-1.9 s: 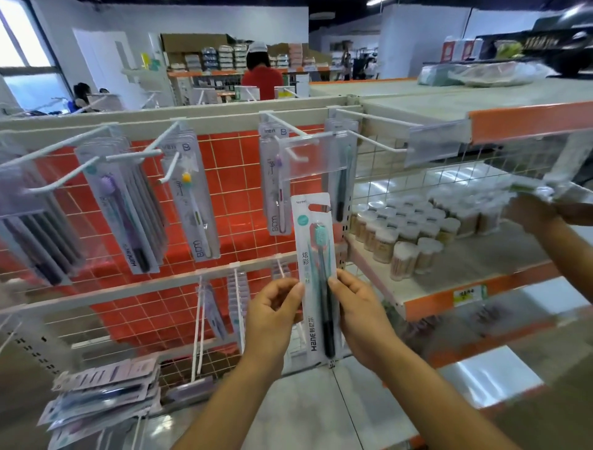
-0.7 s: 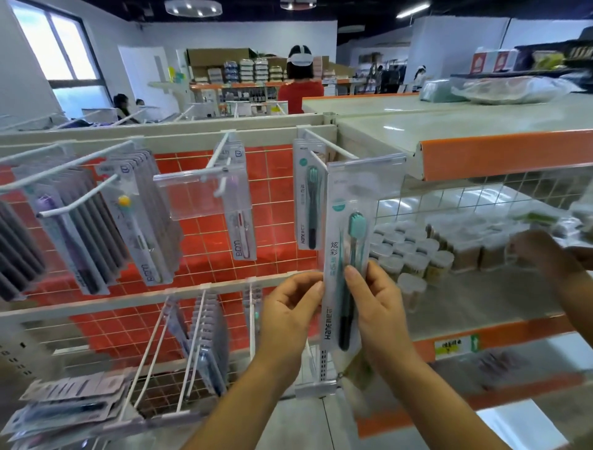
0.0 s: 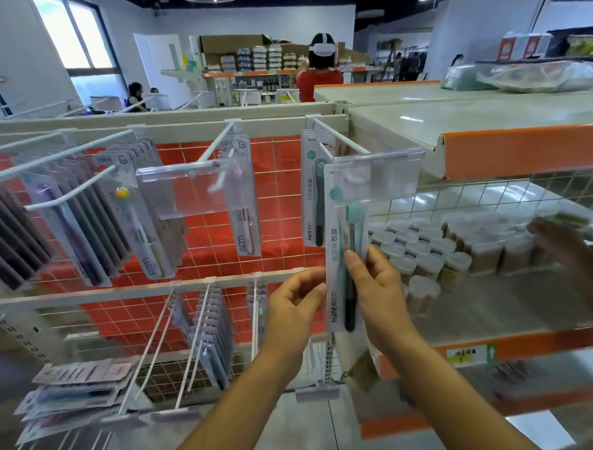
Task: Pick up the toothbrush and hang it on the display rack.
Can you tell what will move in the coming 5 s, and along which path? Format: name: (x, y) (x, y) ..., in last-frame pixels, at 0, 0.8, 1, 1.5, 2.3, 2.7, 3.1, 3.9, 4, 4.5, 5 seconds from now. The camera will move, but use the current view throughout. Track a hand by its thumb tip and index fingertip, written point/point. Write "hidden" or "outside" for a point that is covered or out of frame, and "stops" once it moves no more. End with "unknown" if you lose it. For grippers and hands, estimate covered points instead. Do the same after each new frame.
teal toothbrush pack: (346, 249) (324, 196) (322, 194) (320, 211) stops
left hand: (324, 283)/(331, 270) (285, 299)/(289, 291) (283, 304)/(287, 297) (267, 316)/(274, 310) (145, 357)/(148, 353) (49, 390)/(56, 381) outside/(9, 412) (47, 446)/(50, 436) (49, 442)/(51, 435) (52, 411)/(55, 408) (65, 412)/(65, 411)
right hand: (346, 252)/(336, 251) (324, 202)/(319, 216) (318, 195)/(318, 208) (305, 280)/(303, 290) (195, 331)/(199, 342) (92, 350)/(89, 355) (44, 395)/(55, 383) (72, 422)/(83, 399) (74, 419)/(83, 396) (66, 399)/(91, 357) (79, 407)/(90, 375)

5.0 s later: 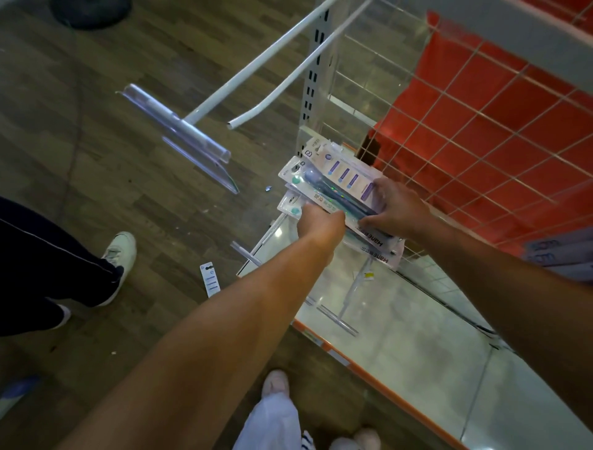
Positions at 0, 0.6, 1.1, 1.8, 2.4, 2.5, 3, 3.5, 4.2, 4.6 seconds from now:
blue toothbrush pack: (337, 201) (329, 207) (371, 210) (560, 200) outside outside hidden hidden hidden hidden
white toothbrush pack with green and yellow bristles: (350, 178) (350, 191) (406, 219) outside outside outside hidden hidden hidden hidden
left hand: (339, 216)/(332, 210) (331, 217)/(330, 207) (371, 218)/(382, 218) outside outside outside unknown
right hand: (356, 222)/(370, 184) (351, 224)/(364, 193) (390, 249)/(377, 237) outside unknown

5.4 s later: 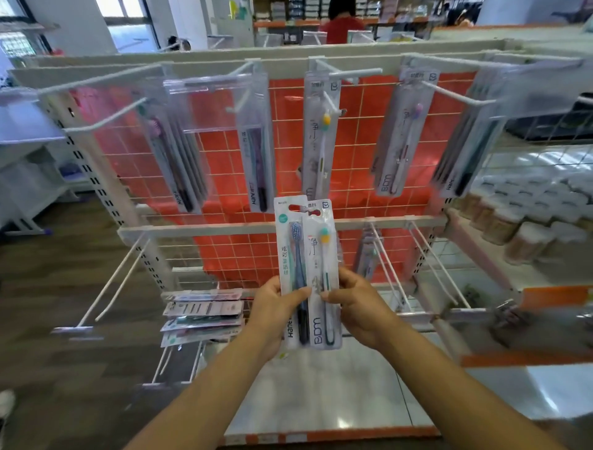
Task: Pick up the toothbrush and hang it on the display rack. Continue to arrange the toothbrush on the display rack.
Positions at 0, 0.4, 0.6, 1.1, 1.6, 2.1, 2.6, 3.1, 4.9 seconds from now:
blue toothbrush pack: (294, 272) (305, 299) (313, 312) (361, 354) (377, 357) (373, 356) (364, 352) (371, 325) hidden
white toothbrush pack with green and yellow bristles: (323, 274) (334, 307) (347, 323) (411, 368) (424, 372) (422, 369) (402, 367) (402, 343) hidden
left hand: (310, 290)/(307, 277) (322, 319)/(320, 305) (331, 327)/(328, 316) (386, 374)/(377, 360) (394, 374)/(387, 364) (391, 376)/(382, 360) (380, 369)/(374, 356) (386, 351)/(382, 335) unknown
right hand: (320, 300)/(309, 272) (331, 332)/(323, 300) (342, 334)/(333, 312) (399, 366)/(384, 355) (408, 380)/(398, 360) (404, 375)/(402, 359) (389, 369)/(388, 359) (393, 346)/(392, 337) unknown

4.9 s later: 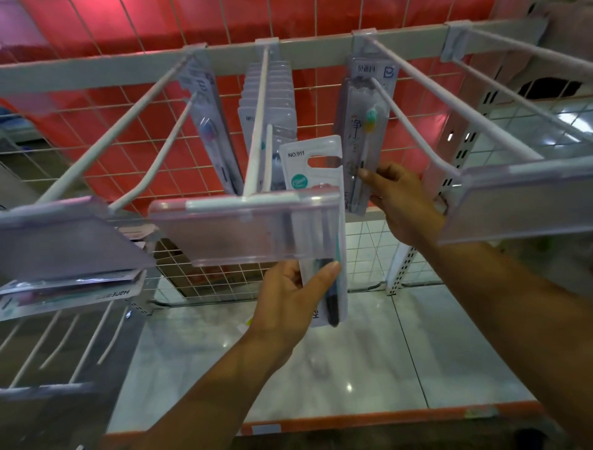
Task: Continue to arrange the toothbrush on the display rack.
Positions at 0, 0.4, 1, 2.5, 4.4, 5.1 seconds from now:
blue toothbrush pack: hidden (315, 256) (314, 304) (281, 296) (280, 190) (285, 183)

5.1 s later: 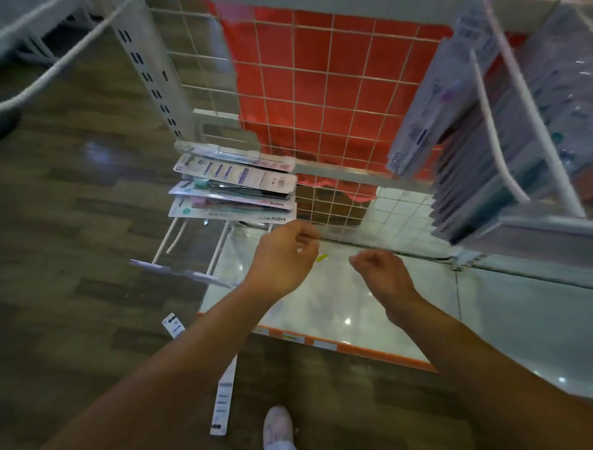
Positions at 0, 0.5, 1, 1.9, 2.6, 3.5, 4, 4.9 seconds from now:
pink toothbrush pack: (232, 211) (232, 211) (228, 211) (234, 246) (237, 195) hidden hidden hidden
teal toothbrush pack: (232, 193) (232, 193) (229, 192) (246, 239) (267, 180) hidden hidden hidden
left hand: (314, 238)/(320, 229) (231, 231)/(232, 213) (219, 223)/(217, 212) (212, 232)/(217, 232) (231, 152)/(246, 141) unknown
right hand: (349, 254)/(351, 262) (246, 215)/(249, 191) (239, 215)/(232, 192) (211, 248)/(228, 215) (229, 174)/(229, 113) unknown

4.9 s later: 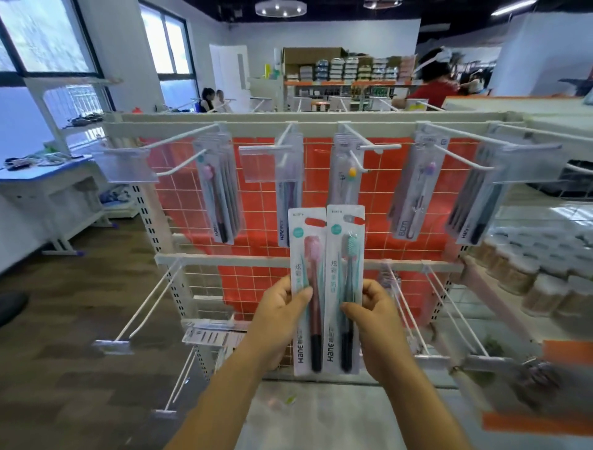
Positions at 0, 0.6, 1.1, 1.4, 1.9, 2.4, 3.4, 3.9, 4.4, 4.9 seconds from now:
pink toothbrush pack: (309, 291) (256, 278) (196, 249) (178, 238) (164, 226) (168, 226) (212, 192) stops
teal toothbrush pack: (345, 289) (288, 279) (239, 246) (232, 240) (229, 241) (225, 239) (261, 251) (272, 250) (295, 252) (344, 253)
left hand: (308, 288)/(319, 279) (254, 269)/(267, 270) (190, 239)/(206, 234) (170, 223)/(188, 223) (155, 211)/(171, 216) (164, 217)/(178, 221) (210, 164)/(225, 191) (214, 210)/(217, 220) (237, 252)/(225, 238) (340, 256)/(345, 251)
right hand: (341, 306)/(339, 289) (278, 292)/(279, 268) (232, 268)/(229, 244) (224, 261)/(222, 240) (221, 260)/(218, 239) (218, 257)/(215, 235) (254, 265)/(254, 242) (265, 260)/(263, 243) (301, 250)/(288, 240) (351, 254)/(339, 246)

